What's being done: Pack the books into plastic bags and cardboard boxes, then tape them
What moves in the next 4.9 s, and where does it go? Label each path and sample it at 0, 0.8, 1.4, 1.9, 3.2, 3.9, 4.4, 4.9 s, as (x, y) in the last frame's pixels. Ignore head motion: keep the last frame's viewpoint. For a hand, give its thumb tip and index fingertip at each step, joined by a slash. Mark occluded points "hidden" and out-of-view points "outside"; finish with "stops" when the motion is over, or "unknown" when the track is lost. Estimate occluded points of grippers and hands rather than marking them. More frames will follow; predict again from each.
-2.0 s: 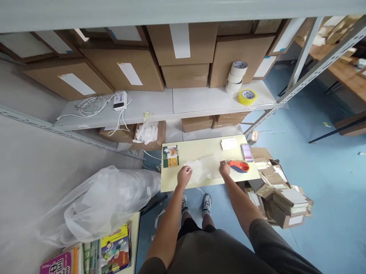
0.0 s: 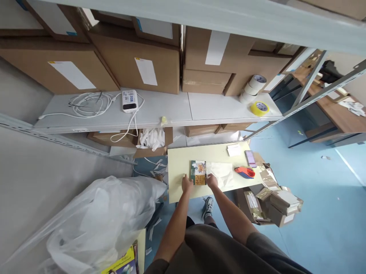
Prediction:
small illustrated book: (198, 173) (199, 171) (208, 169) (210, 171) (212, 173) (182, 165) stops
clear plastic bag: (221, 174) (221, 174) (219, 173) (209, 175) (211, 172) (181, 165) stops
left hand: (192, 180)/(189, 176) (200, 178)/(198, 175) (210, 184)/(210, 173) (205, 182)/(203, 175) (219, 179)/(214, 173) (181, 172)/(179, 169) (175, 170)/(173, 167) unknown
right hand: (206, 177)/(207, 175) (202, 178)/(202, 170) (208, 174)/(207, 173) (218, 178)/(217, 176) (222, 175)/(220, 174) (189, 166)/(188, 164) (187, 167)/(186, 162) (190, 188)/(183, 178)

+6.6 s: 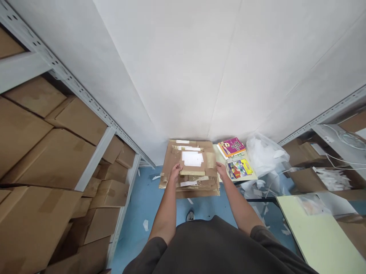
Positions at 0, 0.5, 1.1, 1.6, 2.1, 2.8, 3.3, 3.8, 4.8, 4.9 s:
small cardboard box with white label: (197, 161) (241, 163) (346, 231) (353, 240) (346, 240) outside (362, 247) (357, 244) (359, 246) (358, 247)
left hand: (183, 165)/(182, 163) (223, 163)/(219, 159) (323, 207)/(316, 199) (334, 217)/(332, 212) (337, 223)/(335, 216) (356, 239)/(346, 226) (357, 235)/(348, 229) (347, 230)/(341, 220) (365, 238)/(363, 229) (365, 238)/(365, 229)
right hand: (214, 163)/(214, 162) (262, 174)/(260, 170) outside outside unknown

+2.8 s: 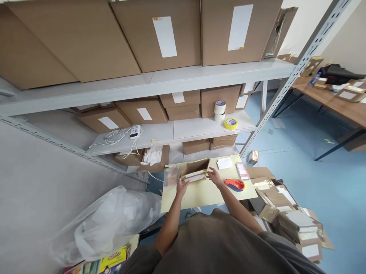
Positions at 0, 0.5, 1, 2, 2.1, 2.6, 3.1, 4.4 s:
small cardboard box with white label: (196, 171) (195, 176) (194, 177) (196, 176) (196, 176) (195, 179) stops
left hand: (190, 180)/(185, 177) (187, 182)/(186, 179) (185, 183)/(182, 178) (189, 172)/(187, 166) (190, 172)/(186, 164) (193, 181)/(189, 172) (193, 191)/(191, 174) (192, 180)/(192, 168)
right hand: (206, 173)/(207, 169) (201, 166)/(204, 162) (206, 172)/(206, 166) (209, 176)/(209, 168) (209, 177)/(210, 168) (205, 179)/(204, 175) (206, 187)/(203, 178) (207, 183)/(208, 170)

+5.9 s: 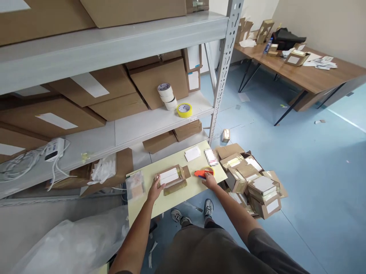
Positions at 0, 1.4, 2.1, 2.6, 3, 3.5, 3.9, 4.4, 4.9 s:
small cardboard box with white label: (171, 179) (164, 183) (168, 182) (166, 182) (165, 181) (169, 178) stops
orange and blue tape dispenser: (204, 174) (167, 179) (169, 175) (178, 173) (178, 173) (178, 173) (201, 165) (191, 168) (204, 174)
left hand: (167, 182)/(160, 175) (153, 175)/(159, 173) (151, 175)/(154, 178) (149, 176)/(152, 181) (157, 175)/(159, 178) (161, 173)/(162, 171) stops
right hand: (203, 180)/(203, 173) (167, 184)/(169, 177) (171, 177)/(174, 174) (179, 174)/(183, 172) (179, 175)/(182, 172) (175, 173)/(182, 171) (196, 166)/(202, 164) (187, 169)/(190, 168) (194, 173)/(197, 174)

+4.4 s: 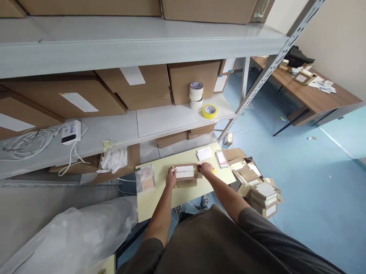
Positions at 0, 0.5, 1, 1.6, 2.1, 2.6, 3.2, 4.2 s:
small cardboard box with white label: (185, 174) (185, 175) (185, 175) (180, 171) (181, 167) (184, 168) stops
orange and blue tape dispenser: (205, 168) (216, 175) stops
left hand: (175, 169)/(174, 169) (175, 169)/(174, 169) (178, 170)/(174, 169) (174, 174)/(168, 168) (174, 171)/(168, 165) (175, 176)/(164, 169) (179, 176)/(178, 180) (180, 180)/(182, 179)
right hand: (201, 168)/(203, 168) (207, 173)/(208, 174) (192, 171)/(196, 169) (190, 169)/(191, 164) (193, 168)/(193, 160) (198, 173)/(199, 165) (195, 167)/(196, 161) (194, 169)/(192, 157)

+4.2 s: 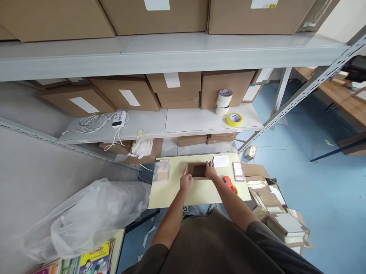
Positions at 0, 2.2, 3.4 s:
small illustrated book: (162, 170) (167, 167) (201, 170)
clear plastic bag: (162, 170) (167, 166) (201, 170)
left hand: (192, 179)/(193, 179) (161, 170)/(161, 164) (201, 178)/(201, 180)
right hand: (207, 172)/(207, 161) (176, 167)/(176, 161) (207, 164)/(199, 157)

